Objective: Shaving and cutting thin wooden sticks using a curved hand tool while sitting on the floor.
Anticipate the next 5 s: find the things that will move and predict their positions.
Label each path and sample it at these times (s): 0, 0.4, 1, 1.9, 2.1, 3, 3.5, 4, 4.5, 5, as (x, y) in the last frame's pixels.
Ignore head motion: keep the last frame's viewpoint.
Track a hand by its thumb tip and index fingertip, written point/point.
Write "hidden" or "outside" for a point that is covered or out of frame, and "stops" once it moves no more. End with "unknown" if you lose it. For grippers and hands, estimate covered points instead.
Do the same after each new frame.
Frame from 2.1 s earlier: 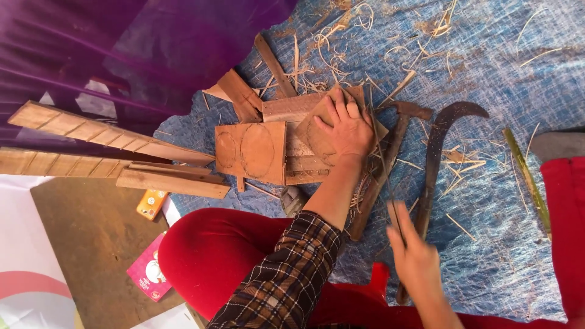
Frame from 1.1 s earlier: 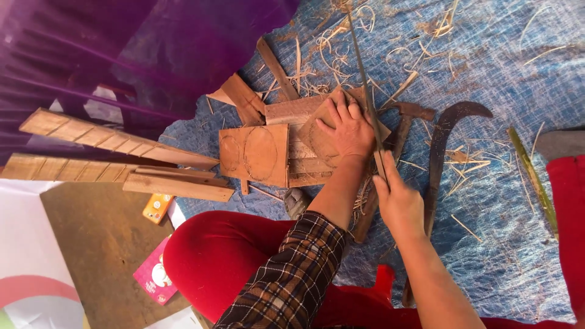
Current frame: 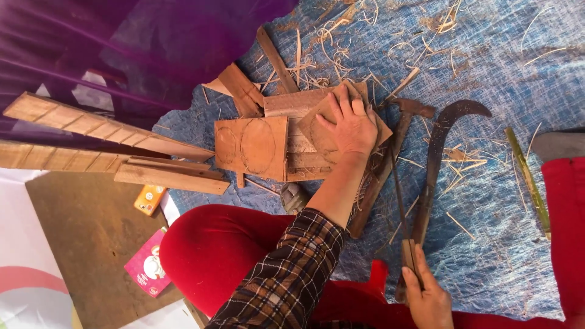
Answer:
hand saw with wooden handle: (399, 201) (415, 184) (429, 194) (405, 197) (403, 196) (403, 197) (399, 194) (393, 191) (379, 179) (376, 146)
square wooden board with one drawn circle: (344, 123) (353, 124) (351, 128) (349, 135) (351, 139) (340, 116) (343, 116) (345, 116) (341, 113) (342, 121)
left hand: (368, 112)/(357, 108) (355, 107)/(328, 86) (350, 113)/(341, 99) (339, 103)/(330, 84) (342, 118)/(340, 92) (359, 152)/(360, 105) (363, 153)/(366, 108) (370, 104)/(358, 87) (361, 103)/(356, 95) (358, 95)/(334, 84)
right hand: (406, 276)/(419, 250) (417, 274)/(437, 245) (437, 289)/(472, 254) (425, 289)/(446, 257) (420, 288)/(441, 258) (417, 290)/(442, 258) (411, 287)/(437, 255) (392, 292)/(416, 255) (376, 261)/(395, 226) (371, 223)/(389, 197)

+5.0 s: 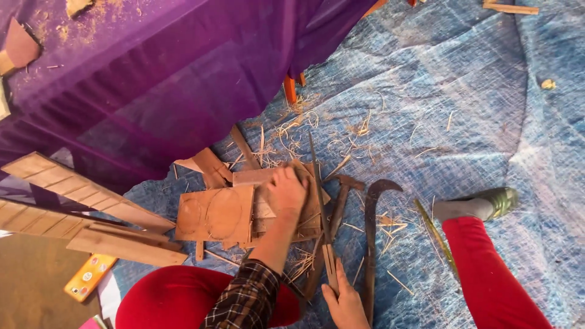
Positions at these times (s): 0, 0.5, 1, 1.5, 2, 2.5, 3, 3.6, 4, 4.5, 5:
hand saw with wooden handle: (323, 215) (325, 224) (326, 227) (323, 232) (323, 236) (318, 212) (314, 210) (318, 210) (326, 247) (315, 212) (313, 192)
left hand: (305, 174)/(287, 166) (293, 177)/(274, 172) (308, 191)/(282, 174) (310, 191)/(292, 178) stops
right hand: (325, 287)/(338, 260) (333, 285)/(345, 262) (336, 290)/(348, 264) (331, 298)/(342, 271) (327, 306)/(339, 278) (321, 274)/(330, 249) (318, 267)/(326, 243) (322, 272)/(330, 248) (332, 313)/(341, 283) (320, 269)/(328, 244) (317, 249)/(325, 226)

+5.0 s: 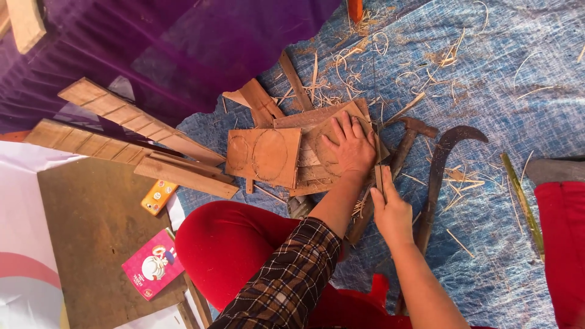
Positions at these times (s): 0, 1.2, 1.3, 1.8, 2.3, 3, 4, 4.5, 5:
hand saw with wooden handle: (378, 133) (379, 154) (376, 140) (385, 171) (387, 192) (387, 189) (383, 155) (381, 137) (383, 140)
right hand: (374, 196)/(387, 173) (380, 213)/(390, 190) (377, 196)/(387, 173) (383, 229)/(394, 205) (385, 257)/(398, 231) (387, 251)/(399, 227) (377, 216)/(390, 193) (376, 202)/(391, 180) (376, 205)/(391, 182)

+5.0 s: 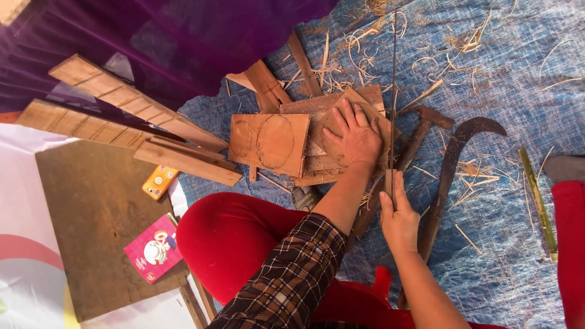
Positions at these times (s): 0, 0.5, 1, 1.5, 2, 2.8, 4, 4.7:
hand saw with wooden handle: (393, 130) (390, 136) (403, 180) (394, 178) (394, 156) (394, 171) (396, 149) (421, 172)
square wooden board with one drawn circle: (353, 128) (353, 130) (359, 128) (358, 131) (360, 128) (361, 133) (361, 130) (370, 133)
left hand: (375, 119)/(355, 103) (378, 124)/(359, 107) (381, 126)/(368, 106) (383, 129)/(370, 109) (384, 128)/(370, 107) (384, 131)/(371, 111) (385, 130)/(372, 109) (392, 133)/(386, 111)
right hand: (383, 198)/(399, 174) (387, 201)/(401, 179) (399, 248)/(414, 223) (390, 248)/(405, 222) (389, 218)/(405, 195) (389, 233)/(404, 210) (386, 212)/(402, 190) (409, 237)/(429, 215)

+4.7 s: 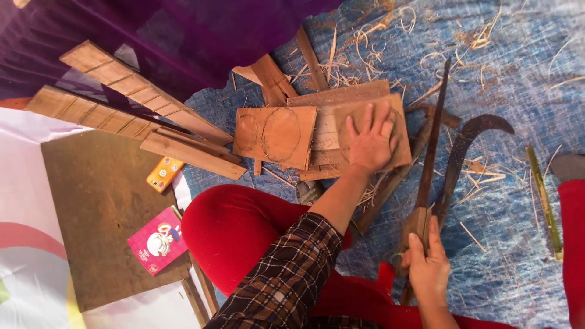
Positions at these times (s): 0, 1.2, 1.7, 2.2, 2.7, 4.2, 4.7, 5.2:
hand saw with wooden handle: (427, 174) hidden (494, 299) (444, 316) (387, 251) stops
square wooden board with one drawn circle: (372, 133) (377, 134) (371, 127) (356, 143) (370, 150) (370, 150) (374, 142) (387, 124)
rectangular wooden board with two drawn circles: (274, 136) (274, 136) (274, 136) (274, 136) (274, 136) (286, 92) (283, 97) (283, 97)
left hand: (397, 134)/(392, 111) (367, 141)/(350, 138) (347, 138)/(349, 138) (345, 153)/(330, 140) (108, 264)/(112, 238) (242, 240)/(233, 220) (245, 247)/(240, 221) (257, 228)/(251, 201)
right hand: (412, 238)/(432, 217) (405, 237)/(424, 216) (439, 215)/(463, 204) (432, 215)/(448, 199) (390, 194)/(397, 180) (285, 133)/(291, 128) (368, 135)/(367, 130) (437, 127)/(438, 125)

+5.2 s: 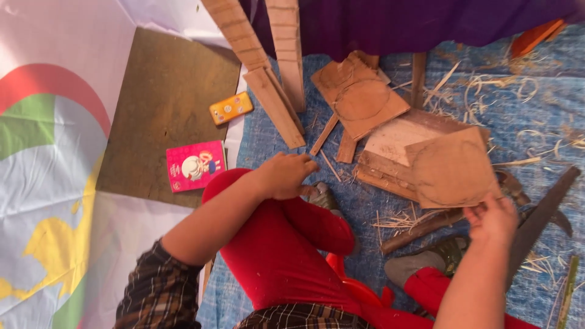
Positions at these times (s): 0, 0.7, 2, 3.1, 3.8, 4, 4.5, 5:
left hand: (312, 192)/(316, 168) (344, 177)/(342, 175) (311, 174)/(312, 176) (368, 225)/(369, 220) (364, 214)/(364, 199) (361, 214)/(363, 199) (383, 212)/(388, 191) (416, 230)/(418, 225)
right hand: (490, 194)/(491, 193) (476, 199)/(480, 203) (376, 214)/(379, 208) (389, 196)/(378, 196) (440, 230)/(438, 222) (421, 223)/(419, 217) (478, 205)/(481, 198) (455, 236)/(447, 223)

